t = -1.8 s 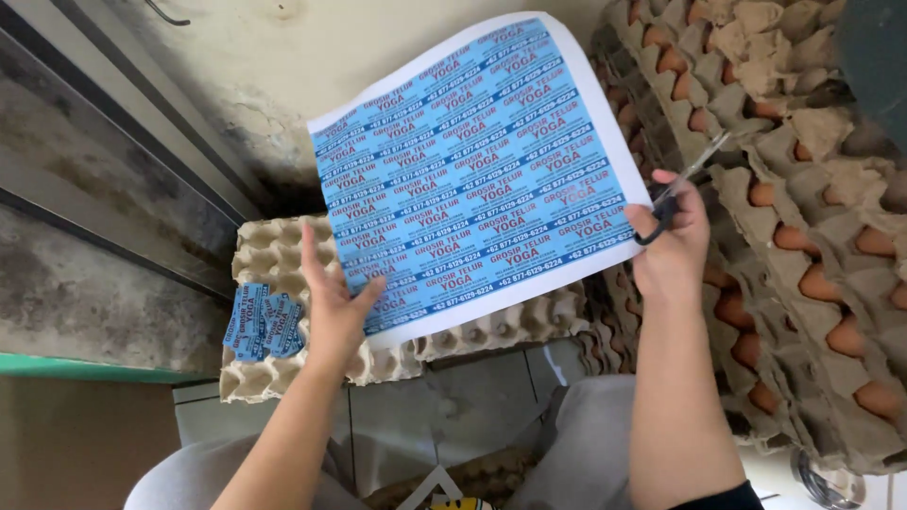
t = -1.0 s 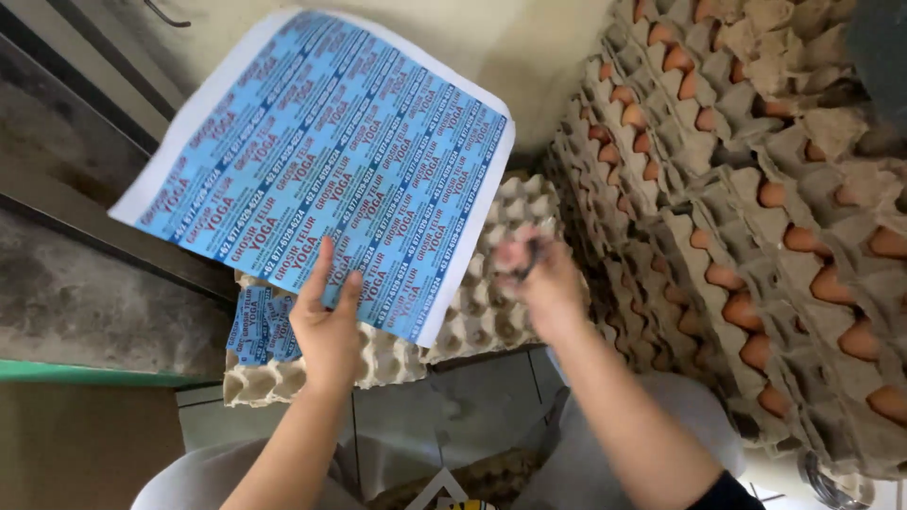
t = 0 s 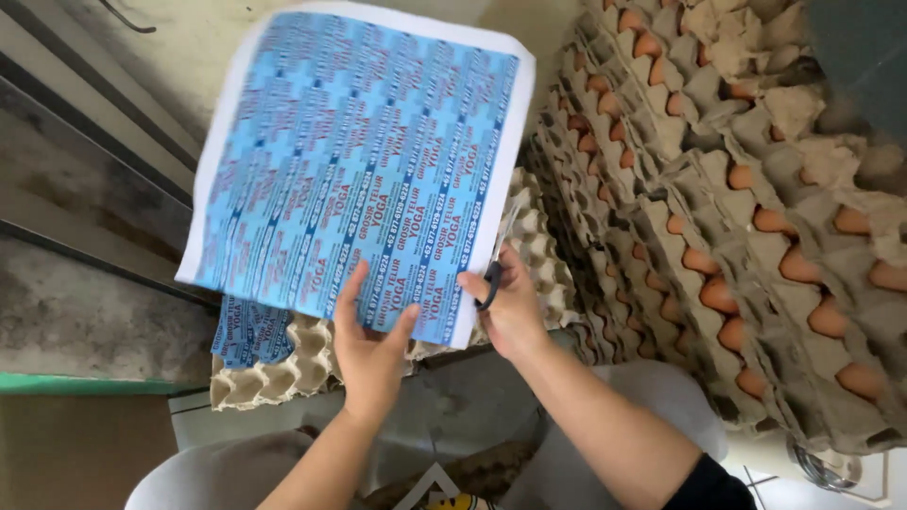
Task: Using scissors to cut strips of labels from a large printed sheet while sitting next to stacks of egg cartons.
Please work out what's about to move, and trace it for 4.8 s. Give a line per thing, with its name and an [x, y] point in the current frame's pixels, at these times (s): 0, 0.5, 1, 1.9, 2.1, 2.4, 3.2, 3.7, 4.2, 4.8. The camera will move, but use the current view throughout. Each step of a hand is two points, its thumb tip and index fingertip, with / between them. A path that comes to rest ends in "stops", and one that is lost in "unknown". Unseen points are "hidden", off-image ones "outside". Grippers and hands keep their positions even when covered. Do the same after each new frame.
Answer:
large blue printed label sheet: [366, 177] [358, 171] [417, 143] [363, 155] [369, 159] [367, 165] [424, 252] stops
black-handled scissors: [496, 266] [509, 264] [538, 257] [487, 327] [466, 365] [456, 369] [443, 368] stops
left hand: [409, 310]/[356, 264] [367, 296]/[352, 253] [348, 282]/[345, 243] [336, 277]/[315, 216] [339, 280]/[322, 219] [340, 283]/[319, 224] [369, 309]/[377, 269] [363, 304]/[368, 262] stops
right hand: [450, 275]/[472, 247] [488, 258]/[498, 272] [494, 258]/[523, 229] [472, 338]/[490, 316] [453, 383]/[461, 356] [451, 390]/[450, 356] [431, 376]/[440, 369] [426, 376]/[434, 364] stops

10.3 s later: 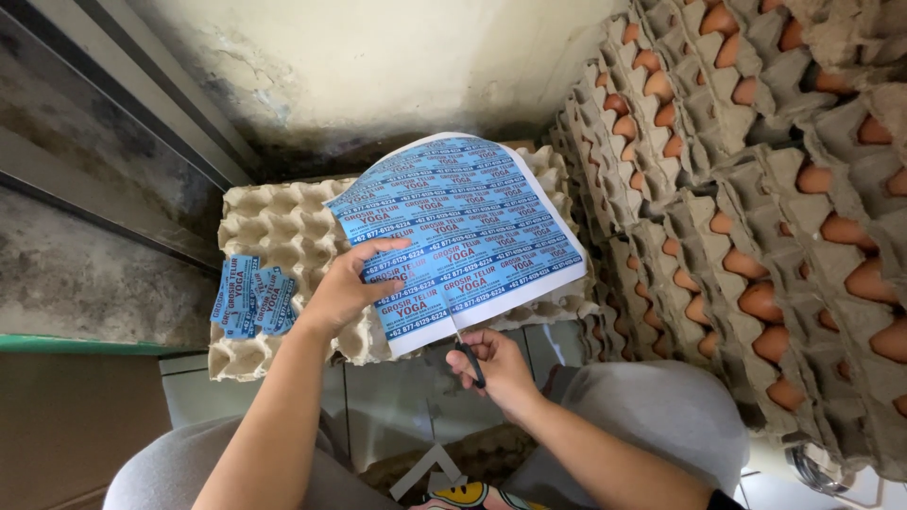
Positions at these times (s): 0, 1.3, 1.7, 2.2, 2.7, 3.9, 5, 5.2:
black-handled scissors: [462, 344] [463, 342] [463, 342] [464, 341] [464, 340] [465, 339] [477, 401] [493, 387]
left hand: [401, 285]/[410, 245] [406, 290]/[415, 248] [405, 291]/[414, 249] [406, 293]/[417, 250] [407, 293]/[418, 250] [406, 294]/[411, 244] [388, 274]/[380, 242] [383, 270]/[386, 259]
right hand: [451, 354]/[461, 343] [449, 350]/[461, 343] [449, 351]/[461, 344] [449, 350]/[463, 344] [450, 348]/[464, 342] [450, 346]/[465, 348] [474, 428]/[480, 391] [505, 429]/[498, 374]

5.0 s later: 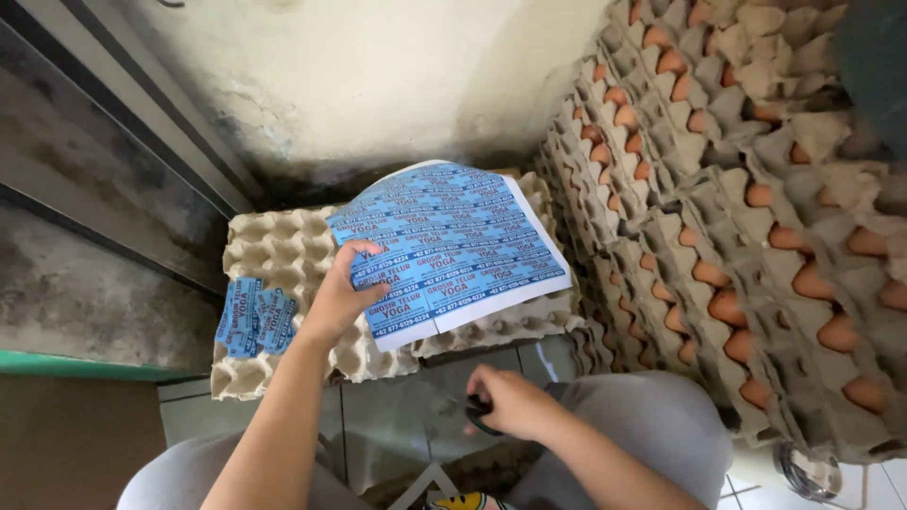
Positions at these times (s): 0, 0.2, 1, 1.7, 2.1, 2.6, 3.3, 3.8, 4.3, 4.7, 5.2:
black-handled scissors: [471, 408] [484, 391] [492, 298] [474, 293] [469, 295] [467, 298] stops
left hand: [386, 286]/[379, 257] [381, 284]/[384, 273] [387, 314]/[389, 270] [379, 321]/[385, 277] [377, 326]/[385, 287] [377, 324]/[386, 285] [372, 321]/[384, 280] [370, 321]/[382, 280] [372, 322]/[384, 279] [376, 328]/[391, 285] [379, 327]/[392, 284]
right hand: [468, 434]/[473, 398] [496, 430]/[489, 379] [505, 312]/[480, 292] [484, 300]/[463, 295] [480, 301]/[459, 297] [477, 304]/[456, 300] [478, 304]/[456, 297] [476, 304]/[455, 296] [475, 304]/[454, 296] [477, 311]/[454, 299] [476, 311]/[454, 301]

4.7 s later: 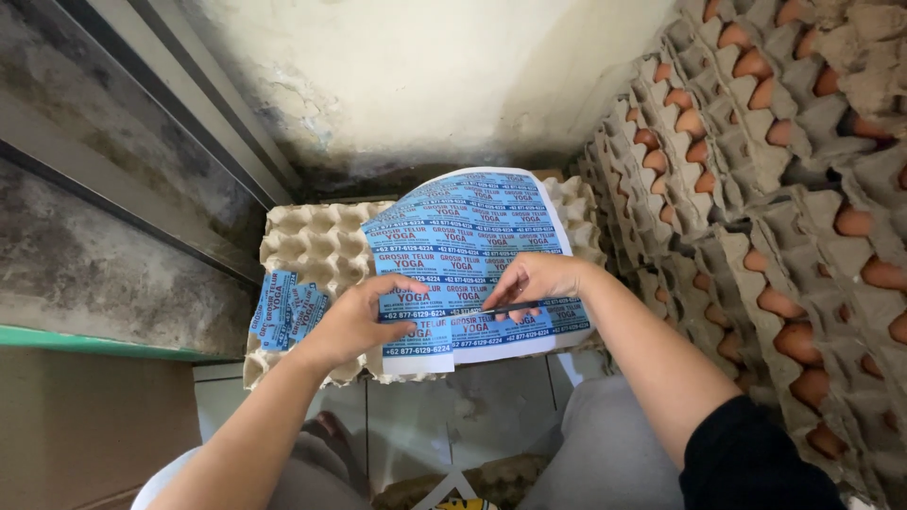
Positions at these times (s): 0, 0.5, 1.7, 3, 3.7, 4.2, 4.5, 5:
black-handled scissors: [499, 309] [496, 310] [492, 313] [484, 321] stops
left hand: [408, 337]/[425, 292] [411, 337]/[426, 292] [412, 338]/[429, 293] [424, 339]/[437, 295] [423, 338]/[436, 295] [419, 341]/[432, 305] [420, 344]/[433, 309] [422, 348]/[436, 312]
right hand: [511, 322]/[488, 307] [510, 322]/[487, 309] [505, 328]/[482, 313] [503, 335]/[481, 318] [498, 333]/[478, 319] stops

